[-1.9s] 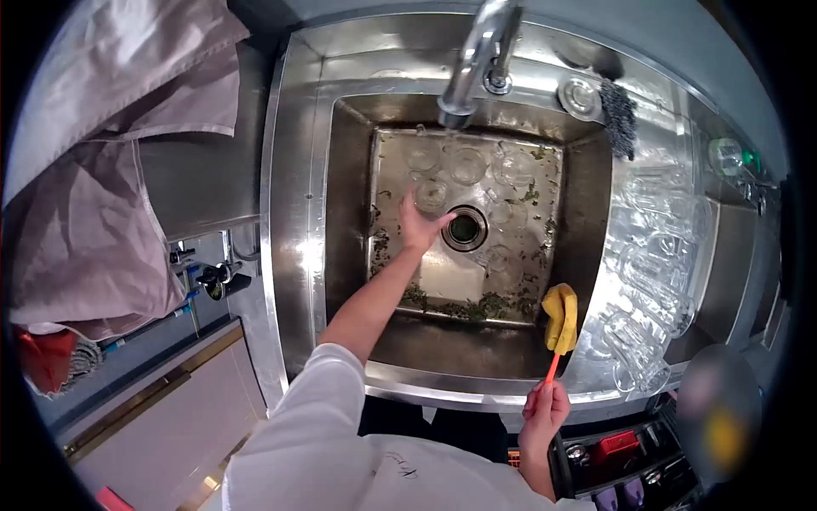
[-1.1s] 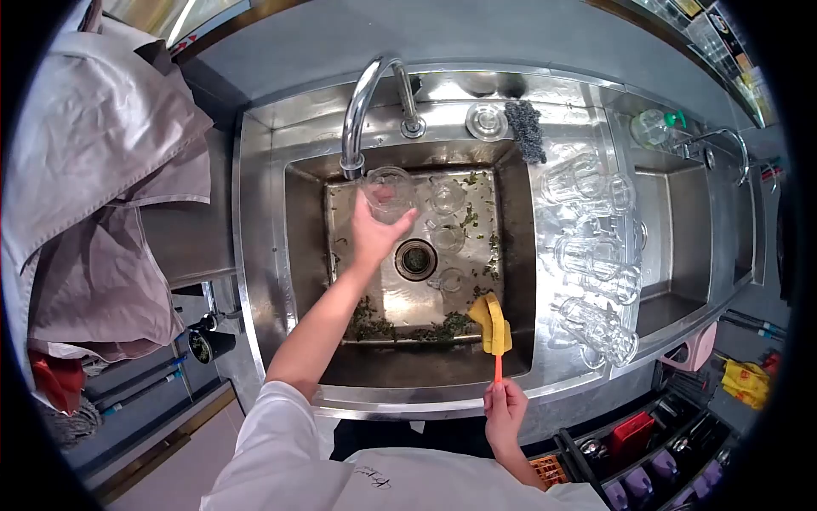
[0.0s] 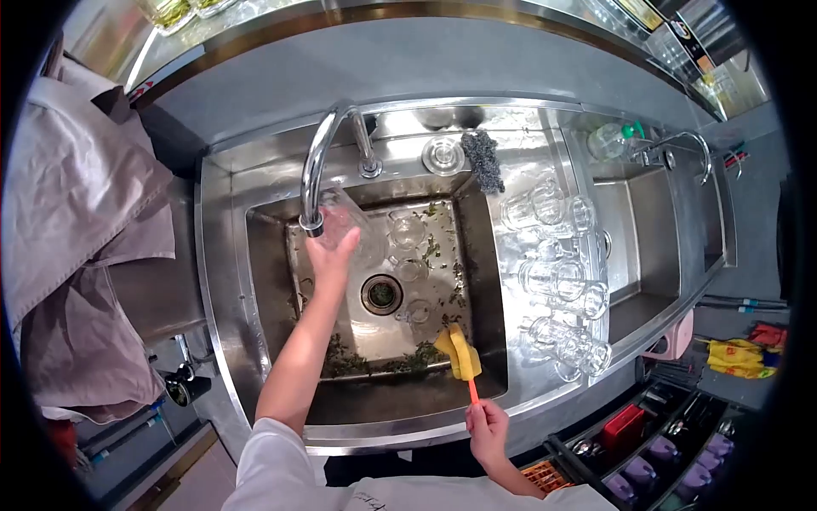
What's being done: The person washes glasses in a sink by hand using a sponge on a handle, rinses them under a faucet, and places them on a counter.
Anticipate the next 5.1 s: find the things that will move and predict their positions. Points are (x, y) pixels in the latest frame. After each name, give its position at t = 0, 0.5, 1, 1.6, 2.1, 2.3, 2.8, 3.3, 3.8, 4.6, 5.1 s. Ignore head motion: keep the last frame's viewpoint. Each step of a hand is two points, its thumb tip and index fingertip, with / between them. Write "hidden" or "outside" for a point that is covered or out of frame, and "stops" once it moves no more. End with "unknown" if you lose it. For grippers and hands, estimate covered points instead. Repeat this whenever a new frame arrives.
yellow sponge brush with orange handle: (465, 362) (448, 350) (451, 326) (347, 241) (344, 255) (336, 250) (343, 260) (425, 332) (447, 361) (451, 381) (473, 362)
clear glass mug: (345, 226) (335, 322) (333, 281) (346, 253) (306, 230) (338, 246) (332, 261) (282, 331) (369, 304) (539, 143) (535, 142)
left hand: (352, 227)/(323, 208) (347, 342)/(324, 320) (346, 299)/(325, 271) (335, 265)/(338, 229) (330, 264)/(321, 224) (338, 265)/(327, 229) (335, 286)/(321, 250) (315, 354)/(297, 341) (388, 322)/(355, 296) (549, 173)/(539, 134) (474, 212)/(485, 200)
right hand: (475, 403)/(466, 412) (459, 392)/(452, 402) (465, 369)/(456, 375) (388, 244)/(385, 243) (394, 273)/(388, 271) (377, 258)/(377, 260) (387, 265)/(381, 266) (455, 367)/(451, 361) (475, 401)/(470, 395) (481, 414)/(474, 416) (486, 405)/(479, 397)

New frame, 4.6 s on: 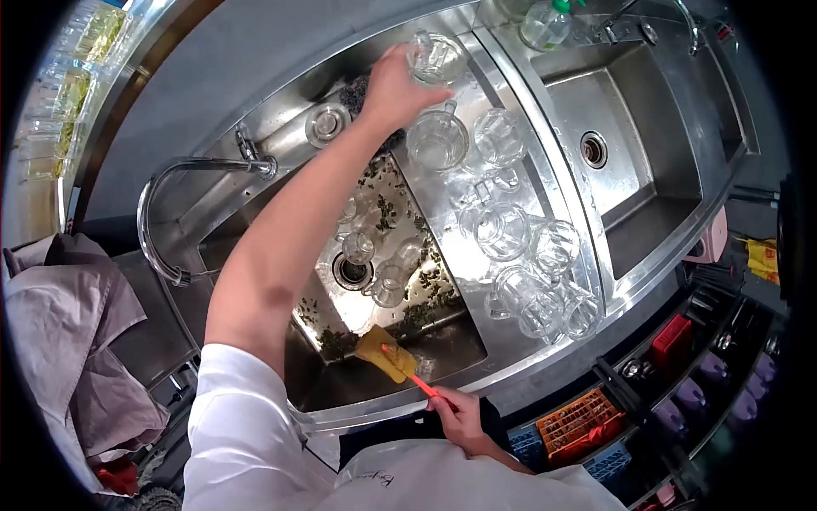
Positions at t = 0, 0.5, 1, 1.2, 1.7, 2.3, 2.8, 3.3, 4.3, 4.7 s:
yellow sponge brush with orange handle: (398, 364) (423, 339) (401, 339) (404, 342) (396, 316) (373, 304) (251, 291) (262, 280) (318, 283) (365, 309)
clear glass mug: (271, 237) (271, 237) (278, 242) (268, 247) (260, 263) (234, 277) (246, 294) (266, 293) (279, 287) (257, 328)
left hand: (447, 96)/(419, 52) (330, 195)/(332, 179) (299, 241)/(271, 233) (290, 247)/(266, 243) (290, 268)/(254, 245) (248, 268)/(233, 249) (270, 307)/(243, 270) (281, 309)/(256, 272) (289, 307)/(266, 281) (282, 348)/(270, 332)
right hand: (436, 397)/(430, 398) (443, 385)/(437, 376) (419, 380)/(415, 373) (420, 386)/(416, 377) (419, 373)/(415, 363) (402, 359)/(399, 346) (278, 282)/(279, 277) (277, 264)/(277, 262) (362, 290)/(356, 287) (400, 335)/(400, 330)

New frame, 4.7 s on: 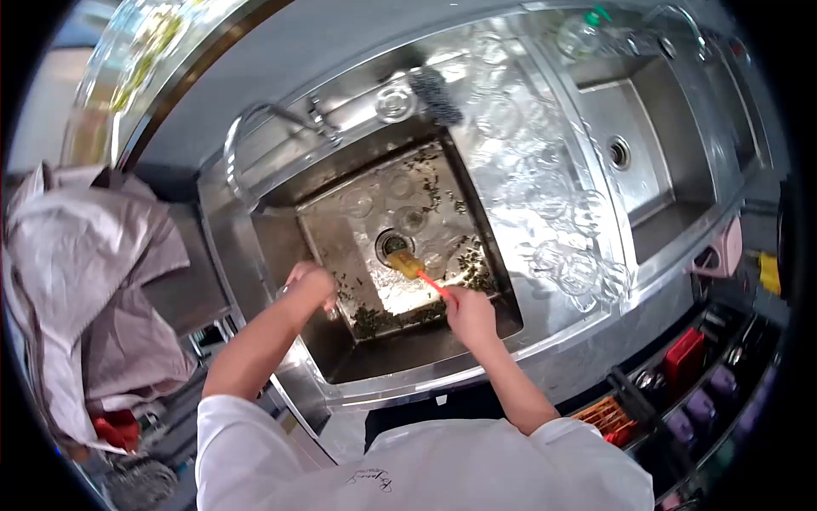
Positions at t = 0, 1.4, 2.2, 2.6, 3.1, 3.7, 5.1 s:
yellow sponge brush with orange handle: (416, 271) (447, 308) (439, 320) (450, 300) (454, 315) (332, 227) (337, 206)
clear glass mug: (301, 289) (560, 43) (552, 50) stops
clear glass mug: (359, 202) (359, 202) (359, 202) (359, 202) (362, 197) (332, 232) (318, 238)
left hand: (325, 311)/(313, 296) (579, 69)/(548, 36) (462, 198)/(465, 175) (369, 256)/(360, 234) (383, 204)/(355, 195) (340, 250)/(318, 215) (333, 234)/(331, 234)
right hand: (449, 296)/(447, 293) (476, 349)/(472, 340) (460, 343)/(457, 336) (472, 344)/(468, 336) (470, 355)/(469, 351) (358, 221)/(357, 219) (370, 212)/(368, 209)

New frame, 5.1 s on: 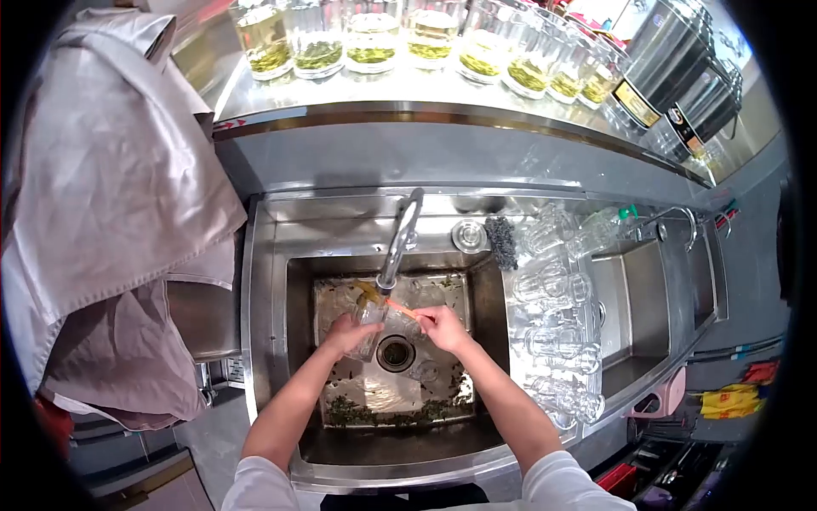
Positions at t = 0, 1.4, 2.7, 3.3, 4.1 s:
yellow sponge brush with orange handle: (387, 301) (490, 430) (486, 425) (448, 421) (455, 421)
clear glass mug: (366, 324) (517, 334) (541, 277) stops
clear glass mug: hidden hidden (417, 336) (375, 313) (369, 296)
left hand: (386, 326)/(369, 324) (525, 354)/(520, 313) (428, 349)/(408, 318) (394, 323)/(367, 298) (384, 319)/(373, 283)
right hand: (419, 318)/(414, 314) (501, 467)/(497, 461) (495, 459)/(491, 454) (461, 458)/(456, 450) (464, 458)/(460, 450)

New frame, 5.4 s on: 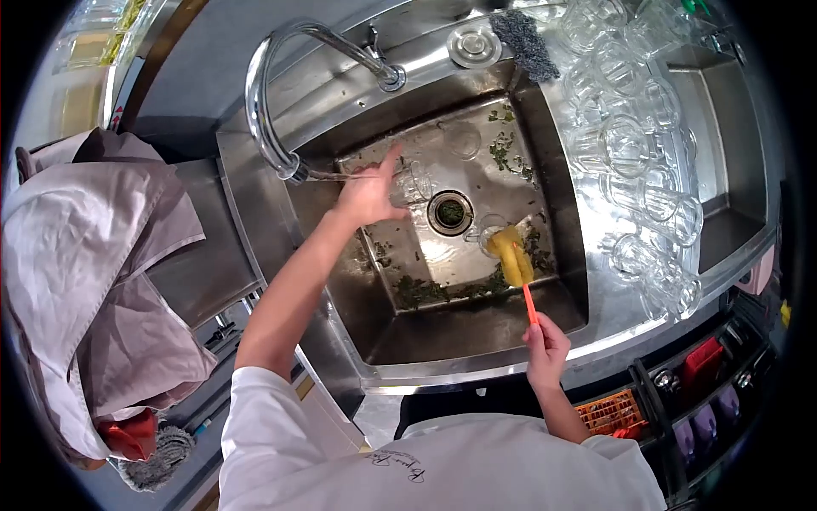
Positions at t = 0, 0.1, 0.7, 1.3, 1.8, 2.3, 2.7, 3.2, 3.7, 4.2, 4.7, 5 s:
yellow sponge brush with orange handle: (517, 268) (517, 268) (394, 187) (390, 173) (392, 181) (400, 190) (407, 189) (432, 215) (496, 238) (534, 279) (541, 306) (550, 311)
clear glass mug: (406, 184) (406, 183) (393, 183) (384, 186) (387, 194) (390, 194) (406, 205) (367, 217) (375, 232) (439, 219) hidden (740, 102)
left hand: (405, 215)/(395, 144) (405, 215)/(392, 145) (395, 206)/(386, 156) (385, 209)/(373, 165) (386, 216)/(378, 169) (388, 213)/(379, 174) (399, 226)/(396, 181) (387, 228)/(352, 195) (400, 249)/(384, 224) (461, 248)/(422, 220) unknown
right hand: (533, 324)/(530, 312) (532, 324)/(530, 312) (430, 190)/(430, 192) (444, 165)/(445, 161) (433, 167)/(431, 168) (438, 187)/(439, 186) (438, 182)/(443, 183) (480, 245)/(480, 240) (528, 284)/(531, 272) (556, 324)/(561, 312) (559, 352)/(565, 341) (562, 357)/(568, 346)

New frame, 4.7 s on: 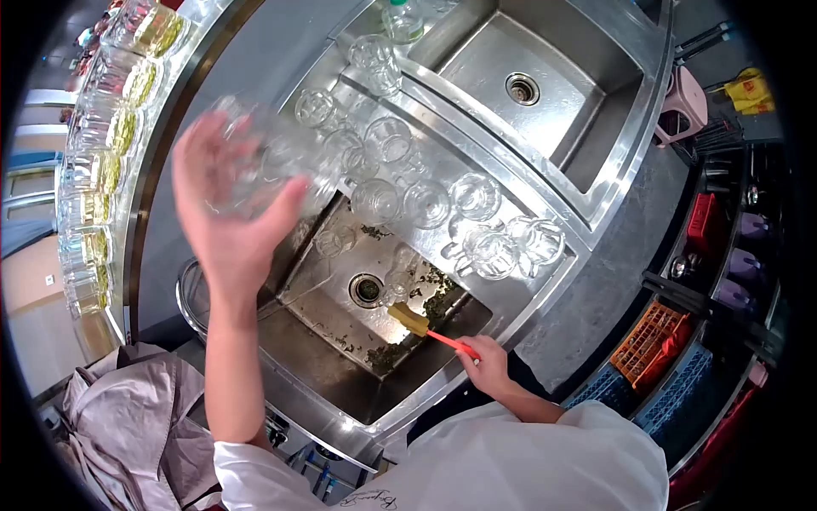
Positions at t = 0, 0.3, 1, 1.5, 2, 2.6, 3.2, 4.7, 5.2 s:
yellow sponge brush with orange handle: (421, 328) (429, 328) (430, 322) (442, 304) (447, 291) (391, 300) (384, 309) (318, 281) (290, 308)
clear glass mug: (262, 160) (430, 63) (422, 95) stops
clear glass mug: (334, 240) (334, 240) (334, 240) (334, 240) (329, 234) (299, 293) (283, 301) (296, 284) (287, 318)
left hand: (300, 177)/(224, 118) (443, 91)/(413, 36) (439, 108)/(417, 51) (349, 300)/(345, 297) (343, 234)/(321, 238) (310, 286)/(284, 289) (295, 294)/(265, 297) (311, 302)/(281, 276) (297, 329)/(279, 308)
right hand: (461, 351)/(462, 341) (465, 354)/(467, 343) (467, 346)/(468, 336) (468, 339)/(465, 335) (474, 331)/(476, 325) (418, 340)/(419, 331) (408, 346)/(410, 338) (357, 293)/(356, 290) (307, 299)/(307, 297)

